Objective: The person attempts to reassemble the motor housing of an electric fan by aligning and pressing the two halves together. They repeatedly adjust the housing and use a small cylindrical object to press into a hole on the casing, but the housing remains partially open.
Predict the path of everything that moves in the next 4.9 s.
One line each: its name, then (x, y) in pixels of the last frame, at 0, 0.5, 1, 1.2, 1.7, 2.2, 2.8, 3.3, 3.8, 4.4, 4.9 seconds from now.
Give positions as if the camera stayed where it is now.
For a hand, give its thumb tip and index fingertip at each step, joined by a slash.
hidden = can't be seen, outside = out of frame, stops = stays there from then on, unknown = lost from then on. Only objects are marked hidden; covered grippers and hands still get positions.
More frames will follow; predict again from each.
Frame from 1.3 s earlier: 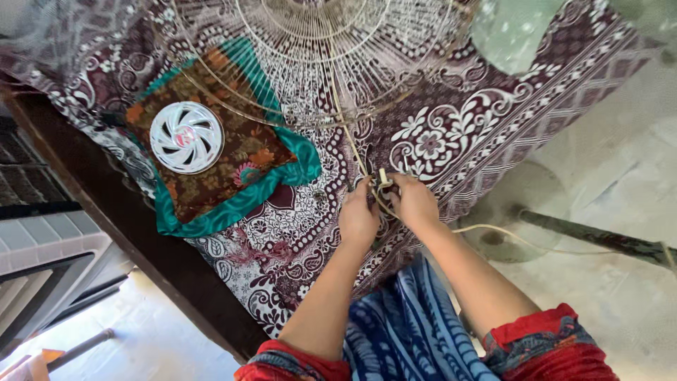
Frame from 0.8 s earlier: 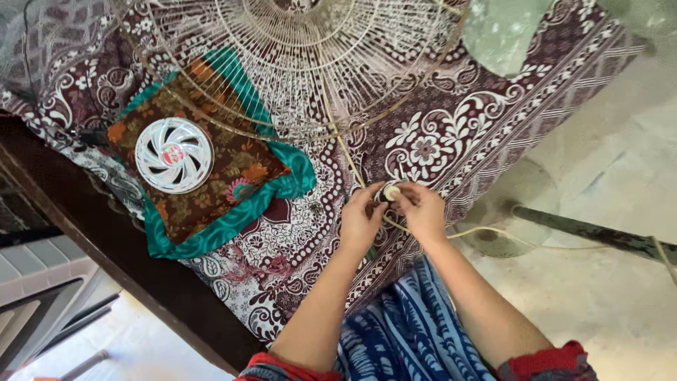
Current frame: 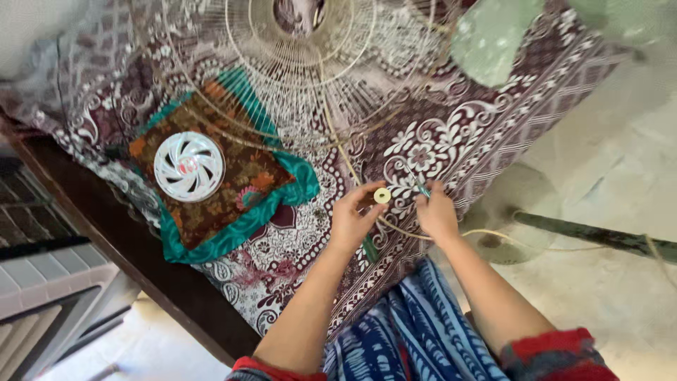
small cream cylindrical knob: (382, 196) (548, 202) outside outside outside outside outside outside outside outside outside
green-handled screwdriver: (421, 187) (664, 187) outside outside outside outside outside outside outside outside hidden
left hand: (387, 205)/(383, 184) (543, 219)/(558, 187) outside outside outside outside outside outside outside outside outside
right hand: (421, 193)/(431, 182) (654, 209)/(642, 181) outside outside outside outside outside outside outside outside outside

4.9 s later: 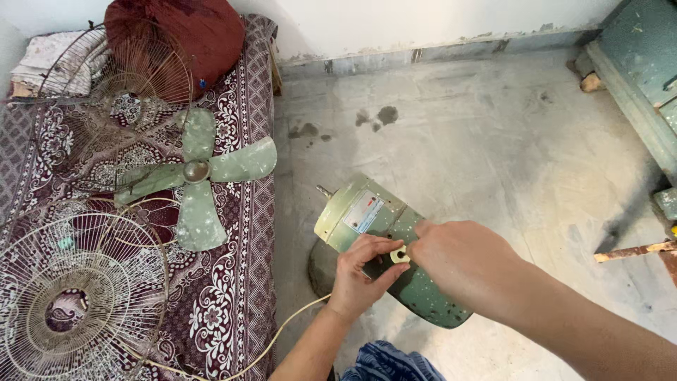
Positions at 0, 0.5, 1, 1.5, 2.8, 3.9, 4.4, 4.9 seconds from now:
left hand: (405, 267)/(399, 244) (402, 269)/(398, 245) (401, 269)/(397, 248) (398, 267)/(393, 249) (398, 269)/(395, 244) (401, 262)/(392, 245) (395, 257)/(389, 238) (395, 257)/(389, 239)
right hand: (446, 274)/(437, 268) (436, 274)/(431, 269) (424, 267)/(425, 265) (421, 259)/(411, 251) (434, 275)/(412, 260) (419, 264)/(426, 264) (419, 254)/(418, 254) (415, 250)/(418, 248)

